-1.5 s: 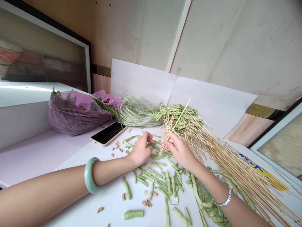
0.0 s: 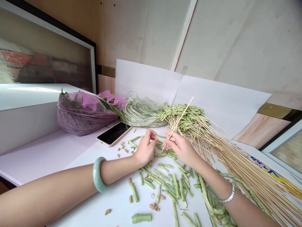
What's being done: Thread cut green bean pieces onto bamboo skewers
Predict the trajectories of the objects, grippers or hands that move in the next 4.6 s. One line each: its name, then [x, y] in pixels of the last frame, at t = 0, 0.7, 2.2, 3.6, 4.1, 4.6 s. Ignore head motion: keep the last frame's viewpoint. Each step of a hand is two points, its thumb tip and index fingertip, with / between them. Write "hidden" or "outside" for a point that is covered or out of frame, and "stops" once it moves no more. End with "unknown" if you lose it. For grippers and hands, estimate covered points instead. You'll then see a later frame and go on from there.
bamboo skewer: [178, 123] [178, 124] [206, 114] [182, 124] [179, 126] [197, 120]
cut green bean piece: hidden hidden [175, 145] [167, 155] [167, 157] [172, 147]
left hand: [155, 141]/[156, 137] [155, 141]/[156, 136] [161, 155]/[166, 155] [161, 160]/[161, 157] [160, 161]/[161, 157] [160, 154]/[161, 147]
right hand: [166, 141]/[167, 142] [166, 141]/[167, 143] [182, 131]/[185, 132] [171, 143]/[171, 143] [169, 145]/[169, 146] [178, 135]/[180, 137]

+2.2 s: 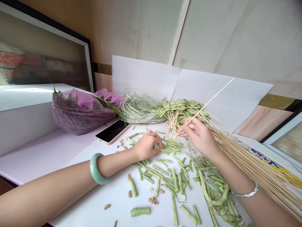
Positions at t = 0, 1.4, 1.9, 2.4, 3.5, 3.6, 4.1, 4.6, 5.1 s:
bamboo skewer: [204, 107] [180, 119] [176, 121] [195, 114] [192, 113] [185, 117] [182, 119] [178, 122] [201, 113]
cut green bean piece: [173, 140] [165, 151] [165, 152] [171, 142] [170, 150] [169, 153] [167, 153] [167, 155] [174, 141]
left hand: [159, 151]/[164, 151] [160, 156]/[160, 153] [159, 156]/[160, 153] [159, 150]/[160, 143] [162, 157]/[162, 155] [161, 158]/[162, 154] [161, 159]/[162, 154] [160, 159]/[162, 155] [155, 144]/[160, 141]
right hand: [179, 126]/[183, 126] [169, 138]/[169, 139] [167, 140]/[168, 141] [176, 130]/[178, 132] [174, 137]/[175, 138] [172, 141]/[172, 142] [170, 141]/[170, 141] [168, 143]/[168, 144] [180, 128]/[183, 130]

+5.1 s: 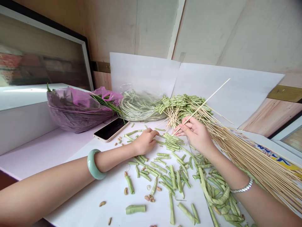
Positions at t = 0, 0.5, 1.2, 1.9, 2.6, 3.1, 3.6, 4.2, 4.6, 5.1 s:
bamboo skewer: [200, 107] [184, 114] [178, 115] [175, 118] [193, 114] [187, 114] [182, 113] [183, 113] [178, 117] [171, 125]
cut green bean piece: [171, 137] [167, 146] [165, 149] [163, 153] [170, 140] [169, 145] [166, 148] [165, 149] stops
left hand: [153, 140]/[159, 138] [155, 144]/[157, 144] [155, 144]/[158, 145] [155, 145]/[158, 144] [159, 148]/[159, 148] [160, 156]/[160, 153] [159, 156]/[158, 154] stops
right hand: [177, 124]/[181, 125] [169, 133]/[173, 133] [167, 135]/[168, 136] [164, 142]/[164, 142] [176, 126]/[180, 127] [172, 131]/[176, 131] [169, 135]/[170, 136] [168, 139]/[167, 138] [166, 142]/[166, 143] [162, 142]/[163, 143]

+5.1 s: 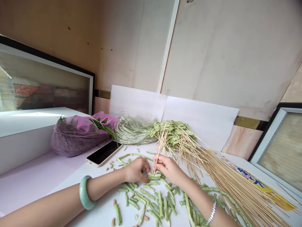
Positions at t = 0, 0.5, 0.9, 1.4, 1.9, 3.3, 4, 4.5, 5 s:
bamboo skewer: [159, 149] [178, 147] [179, 153] [156, 146] [145, 153] [142, 157] [142, 155] [160, 144] [190, 144]
cut green bean piece: [154, 175] [159, 156] [152, 153] [135, 142] [131, 139] [133, 141] [135, 141] [137, 139] [162, 152]
left hand: [148, 183]/[148, 179] [150, 161]/[149, 157] [152, 155]/[149, 159] [134, 142]/[135, 144] [127, 135]/[130, 140] [132, 136]/[130, 145] [135, 134]/[132, 144] [134, 135]/[135, 141] [155, 157]/[156, 167]
right hand: [152, 166]/[153, 167] [167, 147]/[166, 150] [162, 152]/[168, 154] [176, 147]/[173, 147] [156, 168]/[153, 164] [150, 173]/[148, 174] [149, 168]/[146, 169] [176, 144]/[166, 139] [166, 149]/[166, 150]

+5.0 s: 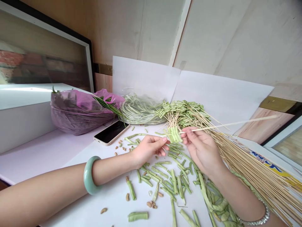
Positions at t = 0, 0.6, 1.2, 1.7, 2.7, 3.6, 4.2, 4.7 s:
bamboo skewer: [222, 125] [198, 118] [197, 119] [194, 119] [190, 121] [199, 139] [206, 138] [201, 138]
cut green bean piece: [178, 134] [181, 142] [180, 141] [179, 143] [178, 144] [173, 138] stops
left hand: [170, 139]/[170, 149] [170, 163]/[171, 160] [172, 164]/[172, 160] [172, 166]/[174, 153] [173, 165]/[175, 155] [163, 138]/[159, 140] [163, 140]/[159, 140] [163, 140]/[159, 140]
right hand: [186, 130]/[183, 131] [184, 134]/[182, 140] [184, 135]/[181, 140] [182, 135]/[180, 141] [177, 137]/[178, 142] [179, 137]/[177, 137] stops

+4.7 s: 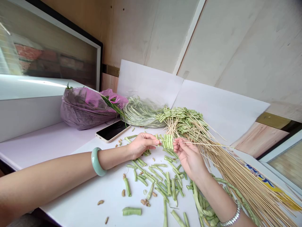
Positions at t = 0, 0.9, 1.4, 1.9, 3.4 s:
bamboo skewer: [197, 144] [192, 148] [185, 132] [236, 107] hidden
cut green bean piece: [172, 142] [166, 141] [163, 131] [227, 85] hidden
left hand: [162, 142]/[158, 142] [163, 140]/[161, 144] [160, 130]/[156, 137] [164, 134]/[163, 133] [134, 126]/[132, 121]
right hand: [179, 139]/[176, 140] [175, 141]/[170, 140] [220, 134]/[219, 135] [251, 128]/[242, 128] unknown

